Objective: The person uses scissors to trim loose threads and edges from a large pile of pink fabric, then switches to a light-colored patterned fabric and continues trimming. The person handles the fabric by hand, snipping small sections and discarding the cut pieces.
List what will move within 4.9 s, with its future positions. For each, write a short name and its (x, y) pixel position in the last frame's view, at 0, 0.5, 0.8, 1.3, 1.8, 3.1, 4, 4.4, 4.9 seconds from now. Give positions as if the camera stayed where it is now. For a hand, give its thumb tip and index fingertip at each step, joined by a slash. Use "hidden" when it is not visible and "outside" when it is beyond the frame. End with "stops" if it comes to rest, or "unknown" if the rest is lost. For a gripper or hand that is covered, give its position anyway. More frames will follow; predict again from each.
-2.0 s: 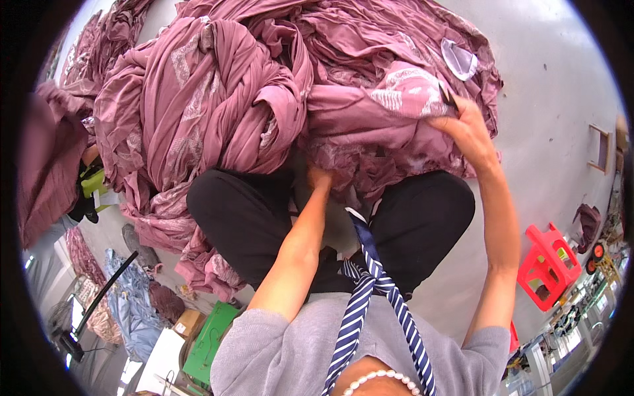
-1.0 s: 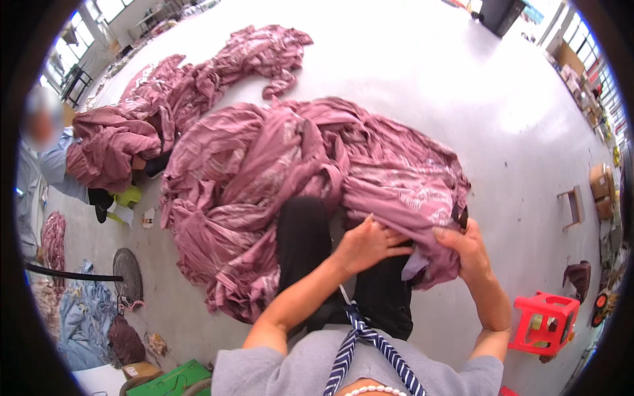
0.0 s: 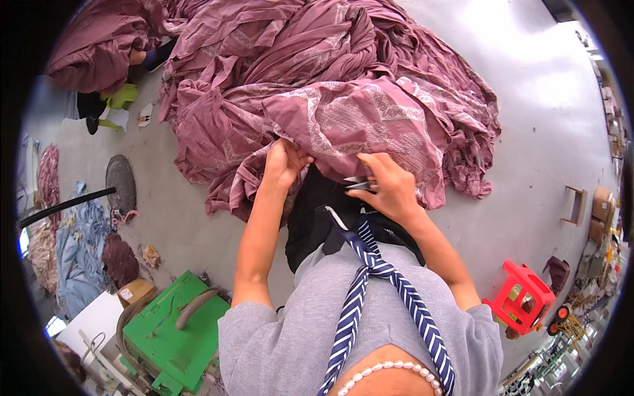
pink patterned garment: (357, 124) (343, 121) (343, 121) (349, 129) (352, 126) (375, 132) (389, 135) (389, 125) (392, 122)
black thread snips: (361, 184) (382, 92) (383, 89) (400, 98) (404, 92) (423, 173) (442, 184) (429, 188) (410, 187)
left hand: (285, 130)/(299, 127) (316, 150)/(316, 146) (310, 144)/(316, 145) (296, 156)/(299, 145) (275, 141)/(284, 131) (344, 209)/(344, 205) (421, 193)/(422, 177) (394, 162)/(408, 152) (401, 164)/(413, 141)
right hand: (364, 176)/(366, 161) (373, 102)/(378, 103) (374, 98)/(381, 103) (391, 99)/(394, 94) (401, 99)/(405, 91) (404, 181)/(401, 177) (435, 174)/(434, 171) (413, 183)/(427, 172) (410, 182)/(416, 168)

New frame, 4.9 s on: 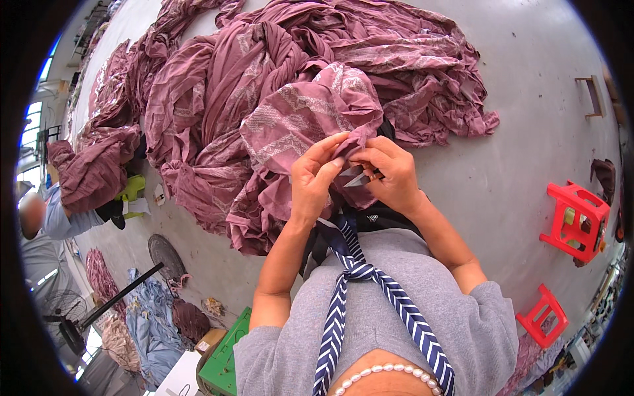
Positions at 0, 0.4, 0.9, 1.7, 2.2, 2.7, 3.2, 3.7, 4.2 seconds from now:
black thread snips: (361, 175) (389, 154) (379, 120) (388, 151) (390, 123) (396, 111) (385, 107) (379, 163) (382, 133)
left hand: (338, 159)/(342, 129) (329, 146)/(330, 136) (331, 147)/(335, 137) (329, 143)/(326, 136) (327, 146)/(321, 140) (327, 138)/(345, 140) (312, 123)/(343, 139) (336, 128)/(354, 143) (334, 129)/(347, 157)
right hand: (361, 169)/(355, 155) (368, 157)/(373, 131) (372, 124)/(374, 121) (363, 170)/(376, 137) (376, 129)/(377, 138) (379, 114)/(384, 134) (369, 111)/(376, 128) (364, 155)/(364, 137) (362, 139)/(369, 131)

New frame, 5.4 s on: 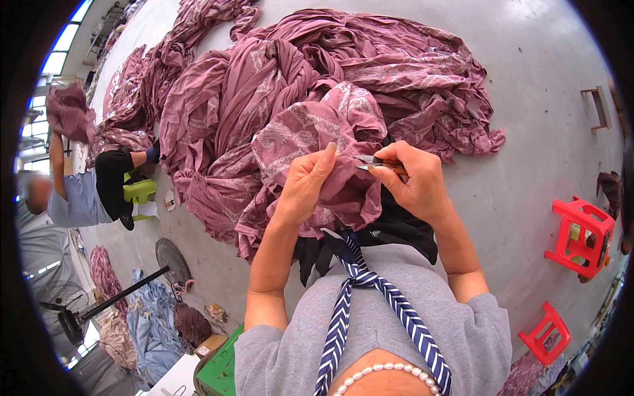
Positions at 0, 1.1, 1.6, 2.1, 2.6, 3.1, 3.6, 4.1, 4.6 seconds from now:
pink patterned garment: (322, 137) (318, 158) (317, 151) (315, 149) (295, 153) (308, 146) (299, 146) (292, 152) (288, 151)
black thread snips: (376, 163) (402, 155) (420, 147) (417, 132) (291, 185) (298, 142) (297, 153) (287, 155) (295, 170)
left hand: (320, 149)/(343, 165) (260, 189)/(244, 182) (251, 195)/(247, 179) (243, 179)/(253, 157) (267, 176)/(261, 161) (265, 192)/(271, 174) (265, 185)/(246, 169) (277, 193)/(279, 177) (268, 188)/(271, 176)
right hand: (371, 170)/(383, 159) (379, 161)/(386, 145) (400, 148)/(408, 155) (403, 126)/(410, 125) (288, 192)/(289, 179) (278, 156)/(283, 143) (277, 164)/(286, 162) (265, 172)/(270, 170) (299, 178)/(303, 162)

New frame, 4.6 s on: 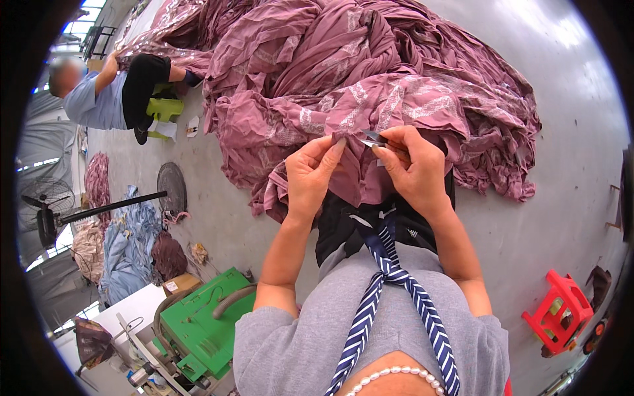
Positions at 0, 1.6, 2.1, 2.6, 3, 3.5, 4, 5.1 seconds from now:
pink patterned garment: (371, 119) (378, 131) (357, 137) (374, 132) (376, 129) (386, 123) (383, 106) (381, 106)
black thread snips: (376, 141) (409, 125) (494, 124) (433, 169) (451, 155) (452, 102) (435, 124) (420, 138)
left hand: (340, 147)/(344, 136) (330, 130)/(352, 144) (199, 129)/(201, 121) (373, 192)/(383, 172) (387, 170)/(389, 145) (402, 163)/(402, 147) (402, 151)/(403, 136) (403, 153)/(403, 138)
right hand: (377, 150)/(387, 135) (384, 127)/(387, 131) (474, 116)/(473, 116) (443, 169)/(438, 157) (446, 159)/(448, 151) (442, 113)/(445, 113) (435, 131)/(446, 117) (421, 148)/(430, 135)

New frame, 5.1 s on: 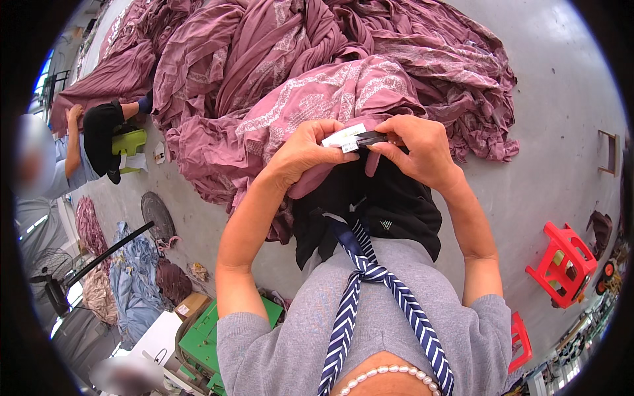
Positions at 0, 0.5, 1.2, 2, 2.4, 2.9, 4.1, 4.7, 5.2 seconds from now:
pink patterned garment: (322, 109) (320, 108) (310, 117) (310, 109) (300, 102) (287, 106) (274, 136) (285, 140) (285, 135)
black thread snips: (371, 139) (377, 124) (374, 145) (323, 146) (383, 95) (373, 97) (396, 63) (363, 29) (366, 97)
left hand: (355, 160)/(353, 140) (353, 160)/(354, 139) (338, 176)/(355, 115) (332, 136)/(326, 108) (266, 84)/(260, 77) (228, 109)/(221, 103) (203, 217)/(210, 211) (228, 221)/(225, 218) (232, 169)/(230, 139)
right hand: (375, 149)/(383, 132) (377, 142)/(386, 122) (371, 154)/(375, 133) (320, 148)/(321, 135) (367, 101)/(370, 85) (362, 96)/(360, 94) (376, 67)/(386, 77) (352, 34)/(346, 39) (351, 94)/(352, 99)

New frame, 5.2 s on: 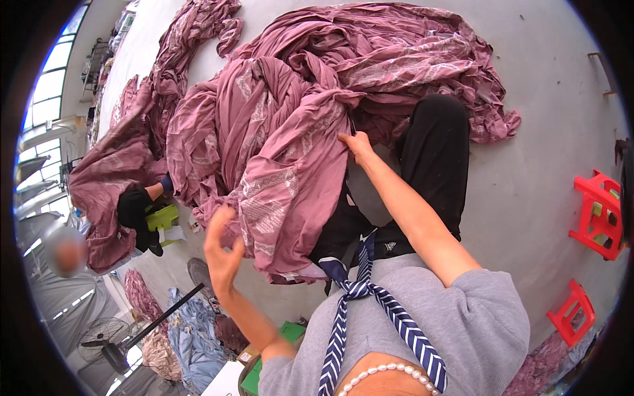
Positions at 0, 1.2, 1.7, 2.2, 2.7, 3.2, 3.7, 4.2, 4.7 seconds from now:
pink patterned garment: (292, 188) (295, 178) (297, 187) (300, 183) (290, 181) (308, 186) (299, 232) (298, 239) (276, 256)
black thread snips: (352, 130) (371, 132) (372, 133) (374, 134) (384, 147) (392, 141) (381, 147) (363, 167) (325, 210)
left hand: (247, 236)/(237, 213) (241, 128)/(239, 127) (271, 134)/(271, 122) (231, 128)/(231, 116) (209, 143)/(204, 132) (268, 200)/(255, 191) (273, 299)/(261, 294) (290, 306)/(285, 305) (263, 283)/(256, 284)
right hand: (337, 132)/(340, 136) (356, 135)/(353, 138) (330, 123)/(348, 117) (362, 145)/(364, 140) (372, 162)/(364, 151) (381, 153)/(380, 148) (376, 154)/(368, 154) (355, 173)/(347, 174) (308, 216)/(298, 213)

